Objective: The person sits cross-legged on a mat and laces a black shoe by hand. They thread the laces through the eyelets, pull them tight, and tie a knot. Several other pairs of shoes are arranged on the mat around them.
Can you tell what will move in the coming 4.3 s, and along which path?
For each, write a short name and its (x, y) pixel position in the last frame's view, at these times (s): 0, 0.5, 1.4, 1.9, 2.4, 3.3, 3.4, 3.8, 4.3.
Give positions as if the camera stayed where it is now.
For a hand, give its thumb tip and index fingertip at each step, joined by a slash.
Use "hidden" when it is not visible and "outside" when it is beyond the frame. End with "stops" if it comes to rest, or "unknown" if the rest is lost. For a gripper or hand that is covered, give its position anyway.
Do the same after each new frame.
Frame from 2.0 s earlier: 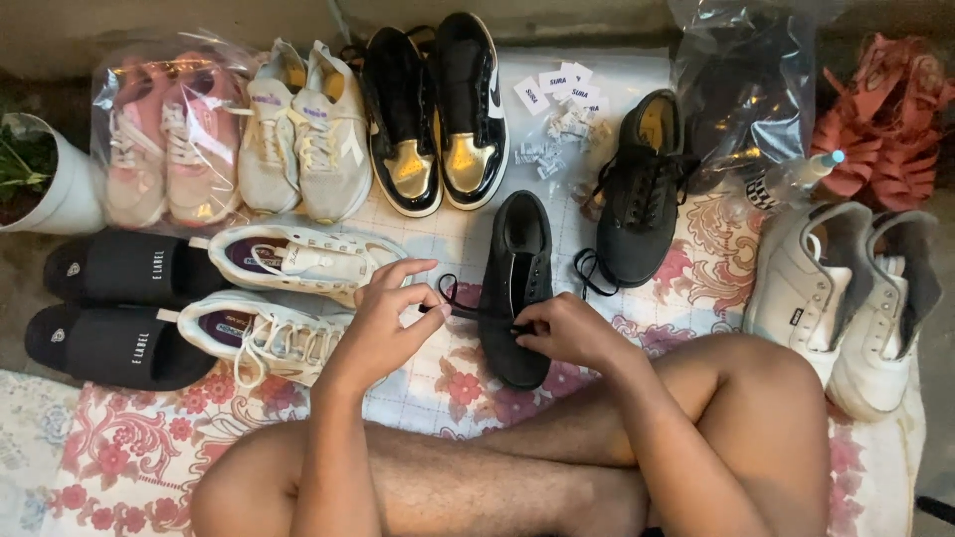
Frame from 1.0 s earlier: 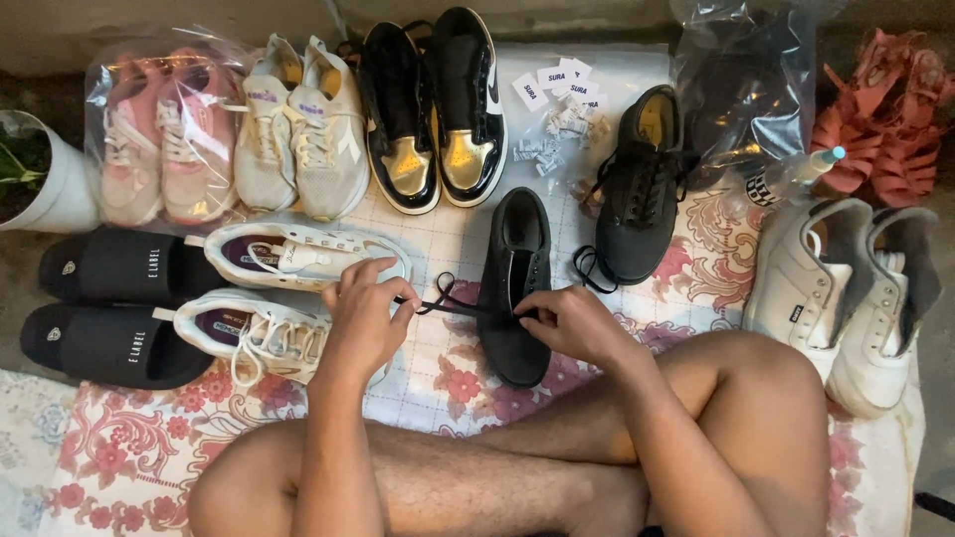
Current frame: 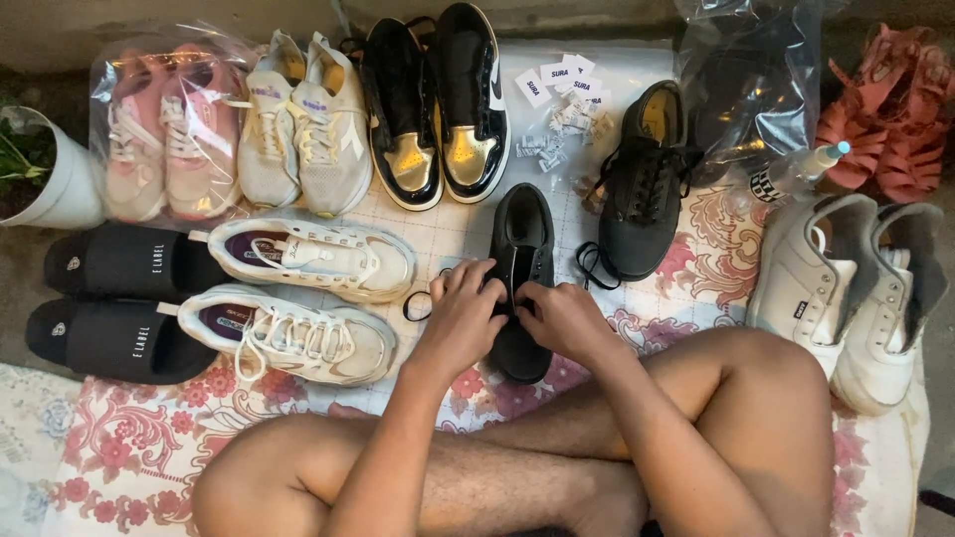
black shoelace: (509, 309) (511, 309) (521, 312) (547, 307) (548, 309) (513, 304) (514, 305) (514, 305) (537, 309)
left hand: (504, 318)/(501, 304) (506, 309)/(501, 308) (506, 288)/(497, 297) stops
right hand: (524, 312)/(520, 300) (525, 313)/(518, 306) (538, 308)/(533, 302) (563, 300)/(563, 297) (561, 301)/(561, 301) (527, 312)/(518, 301) (525, 311)/(519, 303) (525, 308)/(521, 303) (553, 300)/(551, 297)

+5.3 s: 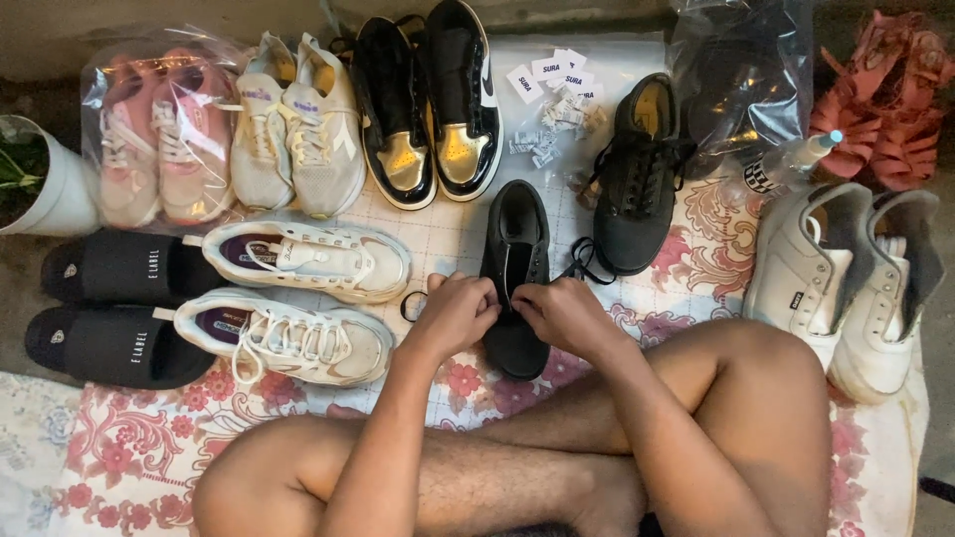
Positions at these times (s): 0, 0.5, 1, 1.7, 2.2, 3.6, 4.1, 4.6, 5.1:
black shoelace: (507, 306) (521, 308) (545, 310) (509, 306) (535, 305) (528, 309) (525, 310) (526, 310) (515, 306)
left hand: (498, 310)/(493, 310) (497, 308)/(493, 309) (503, 293)/(492, 299) (498, 292)/(486, 302) (496, 289)/(488, 300) (503, 311)/(493, 303) (501, 315)/(496, 310) (508, 308)/(495, 310) (499, 305)/(502, 300)
right hand: (523, 305)/(517, 301) (540, 299)/(535, 295) (562, 297)/(563, 294) (521, 303)/(518, 298) (553, 293)/(547, 286) (543, 292)/(545, 292) (543, 293)/(545, 292) (543, 291)/(549, 292) (532, 299)/(526, 282)

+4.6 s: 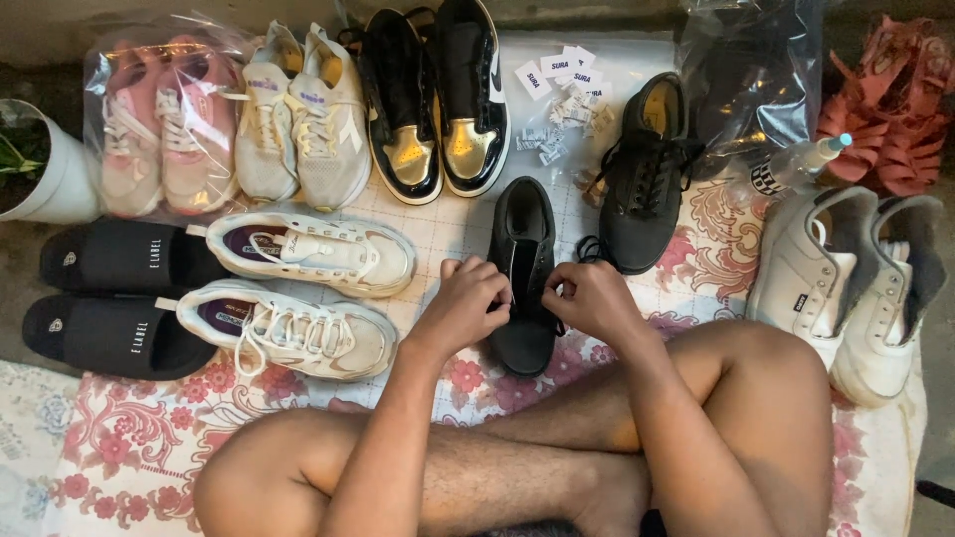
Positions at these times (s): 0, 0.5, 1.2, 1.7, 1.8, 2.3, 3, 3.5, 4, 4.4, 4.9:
black shoelace: (531, 309) (519, 305) (522, 299) (516, 297) (513, 296) (515, 298) (515, 296) (527, 299) (527, 299) (518, 298) (538, 305)
left hand: (512, 307)/(500, 309) (504, 303)/(507, 298) (497, 301)/(511, 292) (495, 301)/(513, 292) (494, 302)/(514, 292) (493, 301)/(511, 291) (499, 308)/(515, 296) (500, 312)/(521, 297) (508, 314)/(522, 291) (506, 317)/(508, 295) (504, 307)/(507, 296)
right hand: (548, 291)/(554, 292) (537, 299)/(532, 281) (540, 296)/(537, 292) (533, 304)/(527, 291) (530, 303)/(526, 295) (532, 301)/(530, 298) (531, 303)/(527, 296) (544, 301)/(544, 294) (544, 303)/(542, 289) (531, 301)/(528, 298) (561, 295)/(559, 293)

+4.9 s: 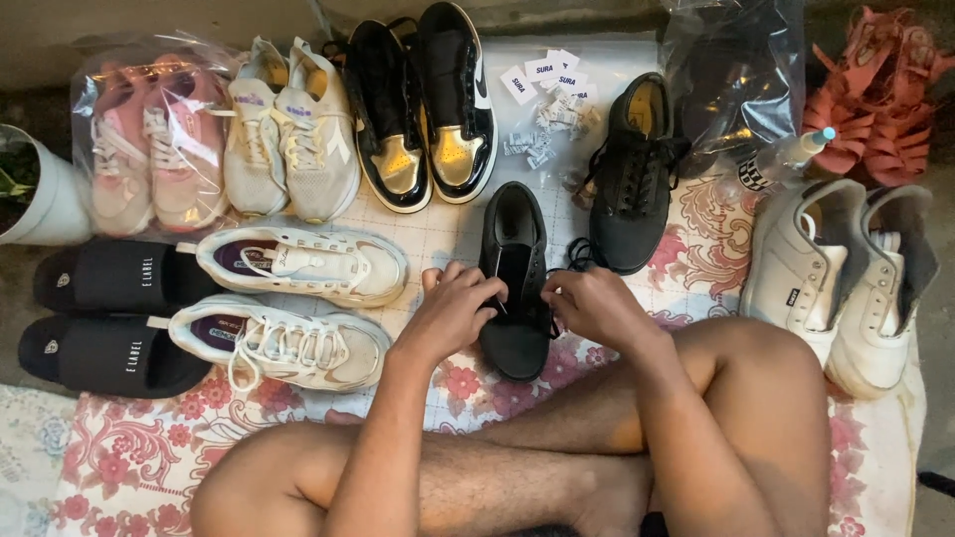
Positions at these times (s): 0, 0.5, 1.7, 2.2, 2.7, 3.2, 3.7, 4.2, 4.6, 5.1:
black shoelace: (528, 309) (535, 307) (513, 306) (516, 306) (520, 306) (521, 311) (539, 317) (468, 318) (508, 341) (509, 334)
left hand: (495, 313)/(497, 301) (504, 310)/(513, 290) (500, 311)/(507, 297) (510, 311)/(512, 301) (511, 310)/(508, 296) (507, 311)/(507, 302) (496, 331)/(496, 341) (423, 328)/(420, 330) (502, 346)/(487, 332) (492, 333)/(487, 331)
right hand: (550, 299)/(549, 296) (560, 295)/(557, 293) (526, 307)/(528, 308) (530, 303)/(529, 307) (533, 305)/(536, 304) (539, 315)/(549, 320) (452, 390)/(461, 378) (511, 332)/(531, 333) (521, 345)/(532, 342) (525, 332)/(530, 337)

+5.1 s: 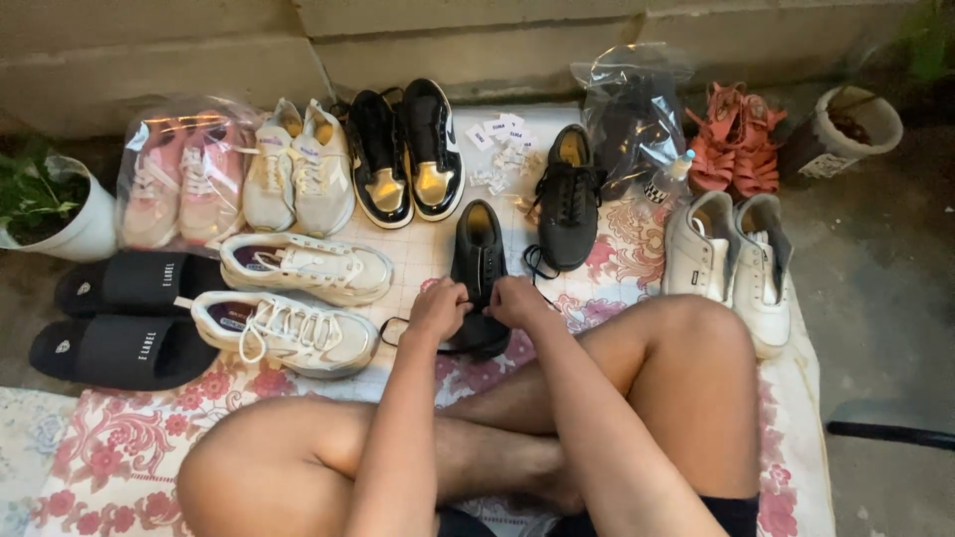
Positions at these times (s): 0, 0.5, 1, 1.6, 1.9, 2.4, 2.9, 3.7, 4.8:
black low-top sneaker: (479, 277) (479, 277) (481, 269) (479, 259) (479, 259) (479, 259) (478, 259) (476, 262) (473, 249)
black shoelace: (480, 309) (479, 308) (478, 303) (481, 268) (476, 255) (479, 290) (479, 292) (479, 293) (475, 269)
left hand: (467, 306)/(463, 306) (465, 302)/(466, 303) (463, 296)/(464, 306) (392, 232)/(394, 252) (306, 212)/(317, 238) (424, 306)/(393, 300) (476, 290)/(468, 286) (454, 285)/(456, 292) (462, 240)/(459, 260)
right hand: (493, 307)/(497, 312) (482, 307)/(497, 308) (496, 294)/(504, 301) (543, 246)/(546, 268) (597, 214)/(594, 241) (526, 278)/(546, 289) (492, 287)/(500, 280) (501, 283)/(510, 289) (506, 245)/(507, 262)

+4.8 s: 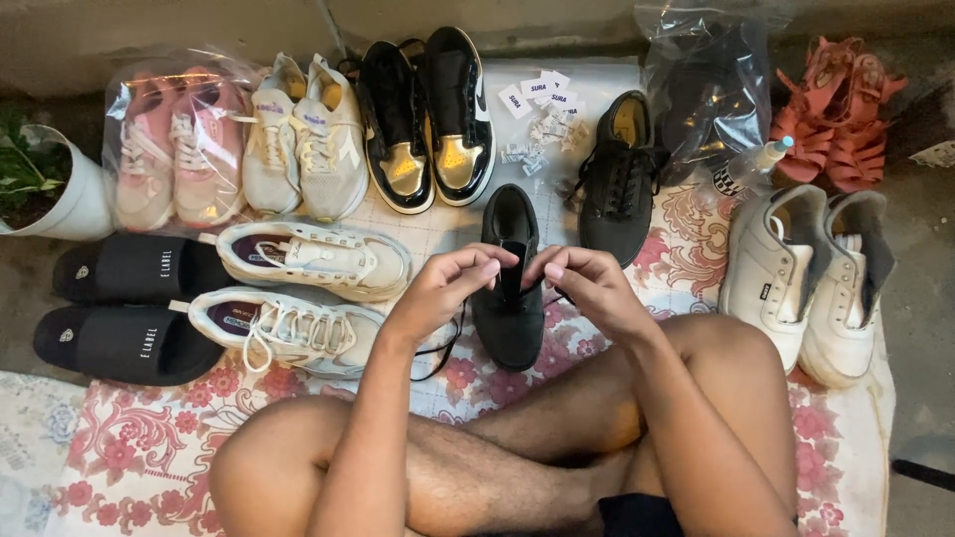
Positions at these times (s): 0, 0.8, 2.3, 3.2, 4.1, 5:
left hand: (495, 267)/(490, 291) (489, 297)/(478, 310) (507, 276)/(507, 294) (494, 299)/(486, 296) (487, 297)/(481, 297) (491, 284)/(486, 286)
right hand: (549, 271)/(550, 290) (539, 301)/(543, 314) (546, 273)/(544, 293) (535, 292)/(533, 296) (532, 292)/(550, 305) (515, 281)/(549, 253)

